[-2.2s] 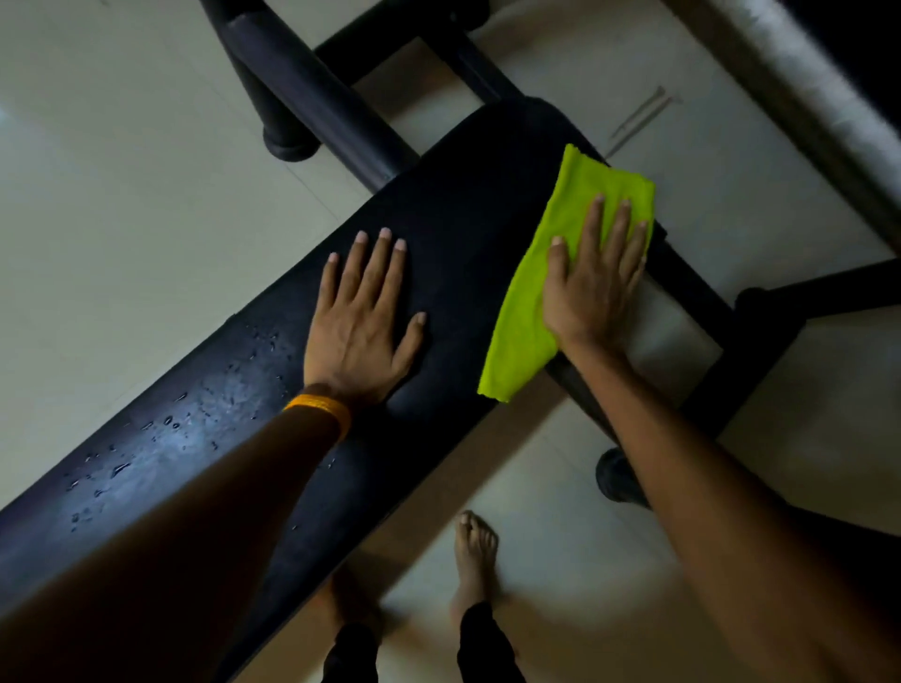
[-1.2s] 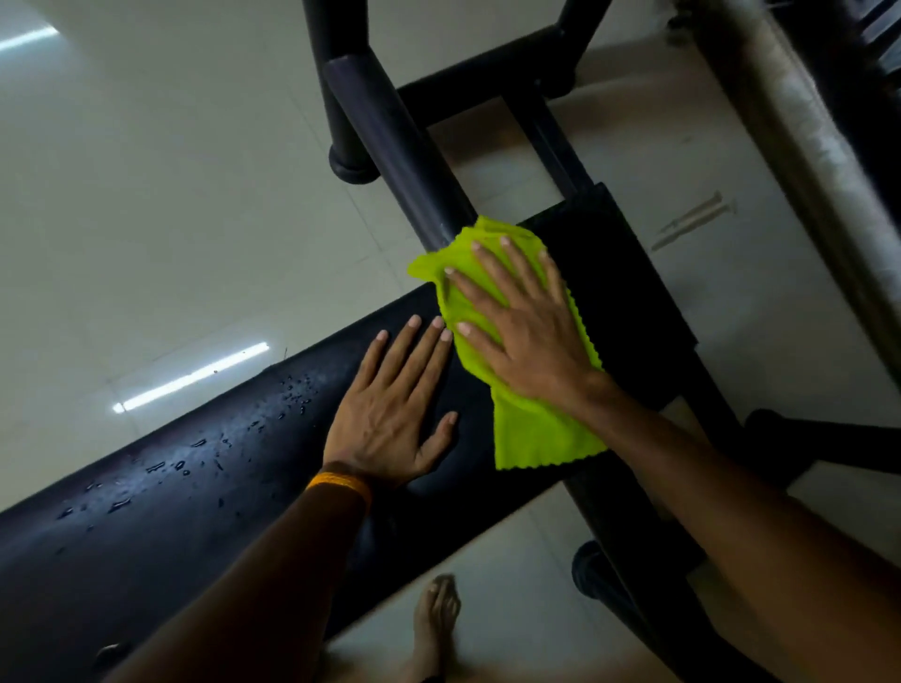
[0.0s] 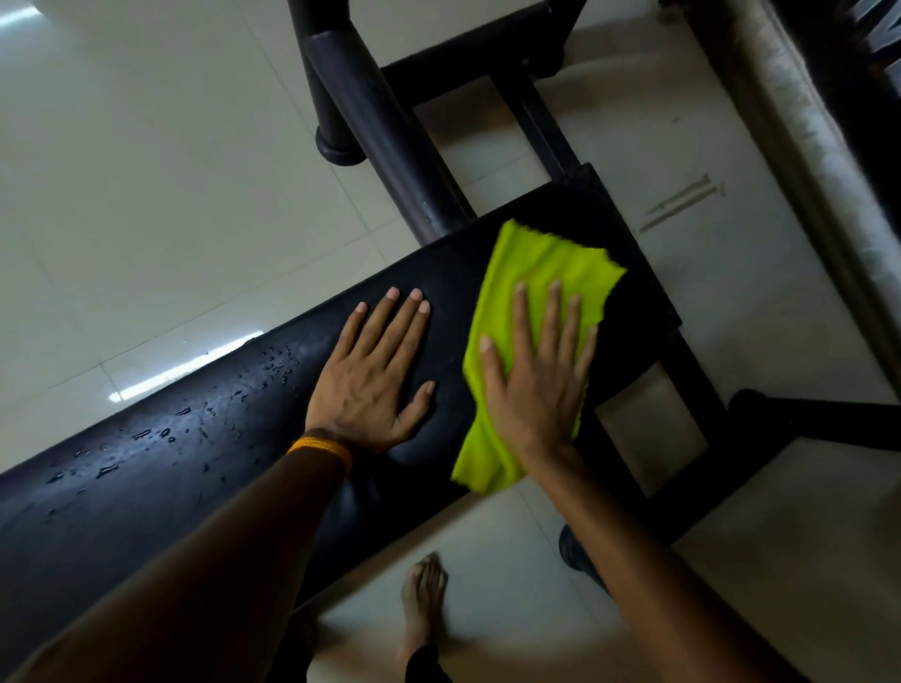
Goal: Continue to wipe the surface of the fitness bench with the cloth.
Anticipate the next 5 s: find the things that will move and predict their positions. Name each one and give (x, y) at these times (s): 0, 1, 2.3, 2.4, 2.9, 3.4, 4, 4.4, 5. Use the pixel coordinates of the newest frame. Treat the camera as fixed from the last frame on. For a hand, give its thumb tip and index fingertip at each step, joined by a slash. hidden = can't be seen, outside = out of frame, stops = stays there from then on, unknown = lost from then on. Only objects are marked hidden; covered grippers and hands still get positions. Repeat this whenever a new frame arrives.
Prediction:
lime green cleaning cloth: (529, 346) (571, 350) (431, 362) (427, 369) (394, 398) (439, 380) (411, 385) (446, 399) (450, 382)
left hand: (427, 377)/(415, 300) (430, 377)/(418, 303) (337, 439)/(292, 372) (335, 439)/(292, 372) (335, 438)/(291, 374) (335, 437)/(291, 373) (334, 441)/(293, 374) (335, 440)/(292, 375) (291, 473)/(233, 414)
right hand: (492, 337)/(531, 289) (552, 345)/(577, 292) (388, 317)/(382, 265) (391, 355)/(401, 296) (355, 393)/(362, 330) (384, 375)/(408, 316) (359, 376)/(329, 332) (395, 399)/(396, 344) (395, 377)/(406, 311)

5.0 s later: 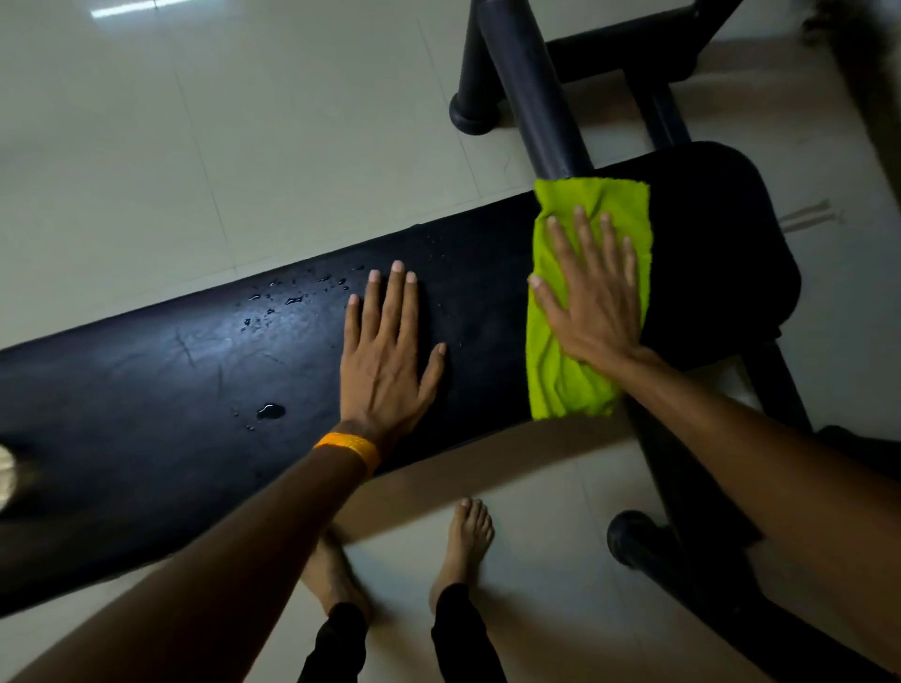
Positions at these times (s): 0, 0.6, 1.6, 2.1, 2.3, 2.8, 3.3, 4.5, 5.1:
lime green cleaning cloth: (587, 293) (488, 306) (579, 299) (529, 272) (494, 295) (517, 314) (486, 284) (372, 335) (465, 318)
left hand: (437, 339)/(402, 275) (418, 342)/(378, 283) (416, 343)/(379, 284) (416, 343)/(379, 283) (415, 344)/(378, 283) (414, 343)/(378, 285) (258, 381)/(211, 331) (229, 417)/(176, 364) (226, 416)/(173, 365)
right hand: (537, 279)/(558, 222) (441, 294)/(434, 245) (515, 326)/(547, 251) (497, 261)/(493, 216) (450, 297)/(452, 252) (483, 319)/(485, 270) (453, 269)/(476, 229) (352, 339)/(338, 291) (419, 329)/(447, 278)

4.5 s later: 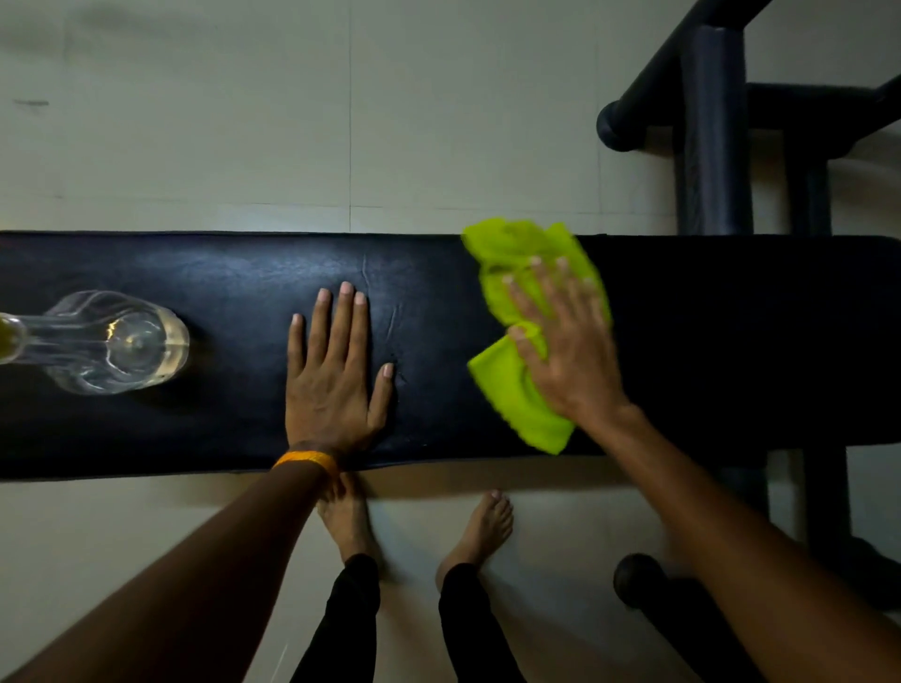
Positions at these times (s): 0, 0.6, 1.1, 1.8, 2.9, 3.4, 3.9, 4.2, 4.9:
lime green cleaning cloth: (538, 327) (630, 339) (624, 354) (638, 334) (511, 343) (436, 308) (433, 321) (438, 331) (436, 289)
left hand: (386, 361)/(352, 296) (387, 359)/(351, 297) (516, 344)/(496, 280) (512, 342)/(496, 278) (332, 359)/(307, 298) (317, 362)/(289, 301) (308, 364)/(287, 300) stops
right hand: (518, 324)/(518, 275) (584, 335)/(621, 295) (581, 349)/(630, 320) (640, 313)/(647, 278) (500, 327)/(502, 283) (426, 280)/(438, 241) (410, 307)/(445, 289) (381, 344)/(415, 272) (410, 275)/(444, 224)

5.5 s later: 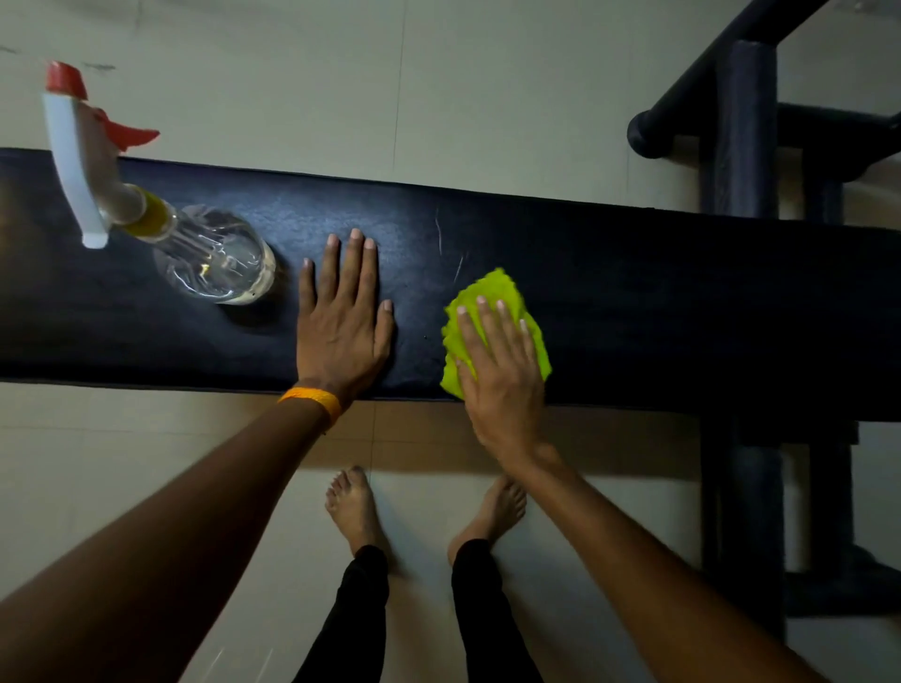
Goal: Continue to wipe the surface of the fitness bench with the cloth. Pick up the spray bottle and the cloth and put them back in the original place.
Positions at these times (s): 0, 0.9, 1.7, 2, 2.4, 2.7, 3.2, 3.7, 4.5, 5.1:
lime green cleaning cloth: (493, 335) (372, 328) (334, 321) (463, 304) (442, 298) (369, 318) (419, 257) hidden hidden hidden
clear spray bottle with white and red trigger: (172, 230) (172, 230) (172, 230) (172, 230) (172, 230) (172, 230) (248, 215) hidden hidden hidden
left hand: (384, 301)/(364, 244) (294, 376)/(264, 326) (262, 375)/(233, 324) (246, 373)/(229, 325) (254, 361)/(223, 322) (197, 289)/(118, 246) (218, 118)/(229, 152) unknown
right hand: (461, 353)/(468, 306) (367, 360)/(345, 307) (309, 358)/(309, 301) (453, 320)/(460, 274) (445, 310)/(441, 271) (375, 318)/(373, 283) (421, 236)/(421, 212) unknown

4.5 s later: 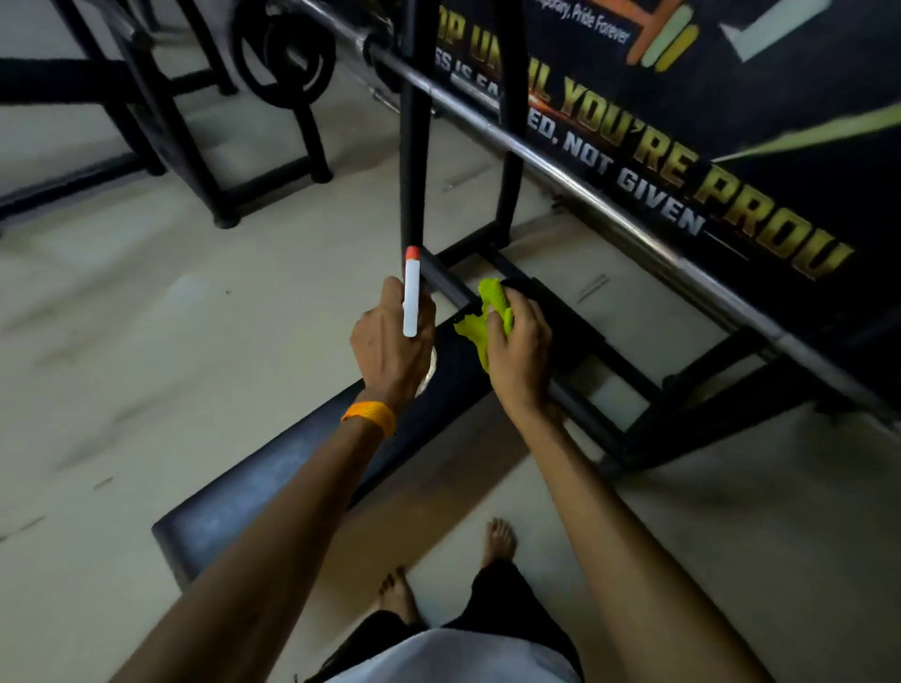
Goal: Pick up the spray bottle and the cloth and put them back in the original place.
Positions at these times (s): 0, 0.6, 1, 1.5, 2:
lime green cleaning cloth: (486, 320) (628, 615) outside outside outside
clear spray bottle with white and red trigger: (415, 335) (492, 597) outside outside outside
left hand: (420, 290)/(403, 298) (521, 554)/(493, 545) outside outside outside
right hand: (492, 307)/(499, 290) (644, 621)/(656, 583) outside outside outside

